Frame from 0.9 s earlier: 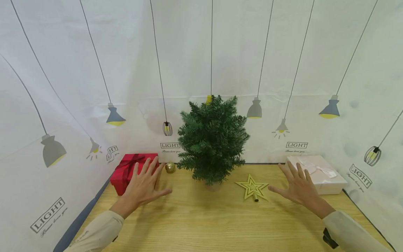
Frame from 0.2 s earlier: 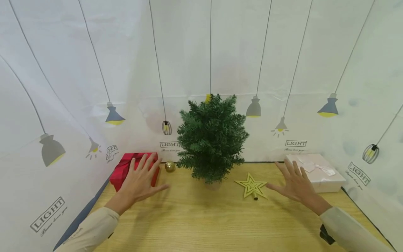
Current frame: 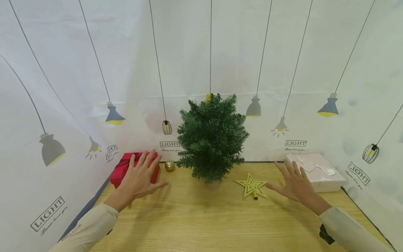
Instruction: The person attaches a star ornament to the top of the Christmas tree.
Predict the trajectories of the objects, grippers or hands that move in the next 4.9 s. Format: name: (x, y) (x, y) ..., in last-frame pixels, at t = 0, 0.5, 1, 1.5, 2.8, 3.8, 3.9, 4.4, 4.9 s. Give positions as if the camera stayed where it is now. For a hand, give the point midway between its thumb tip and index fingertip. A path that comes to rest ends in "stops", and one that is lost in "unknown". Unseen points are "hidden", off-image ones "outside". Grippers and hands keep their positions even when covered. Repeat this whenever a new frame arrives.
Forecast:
left hand: (167, 167) (168, 157) (172, 147) (176, 135) (188, 112) (204, 113) stops
right hand: (268, 171) (266, 174) (264, 177) (261, 179) (257, 185) (259, 184) (259, 183) (259, 184) (258, 180)

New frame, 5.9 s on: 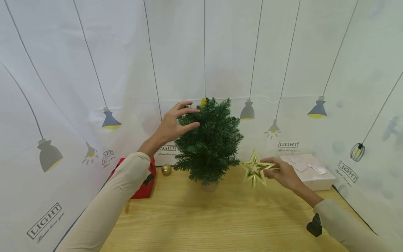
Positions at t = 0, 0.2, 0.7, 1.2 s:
gold star tree topper: (255, 168) (256, 164) (258, 154) (262, 142)
right hand: (260, 164) (260, 161) (264, 152) (268, 139)

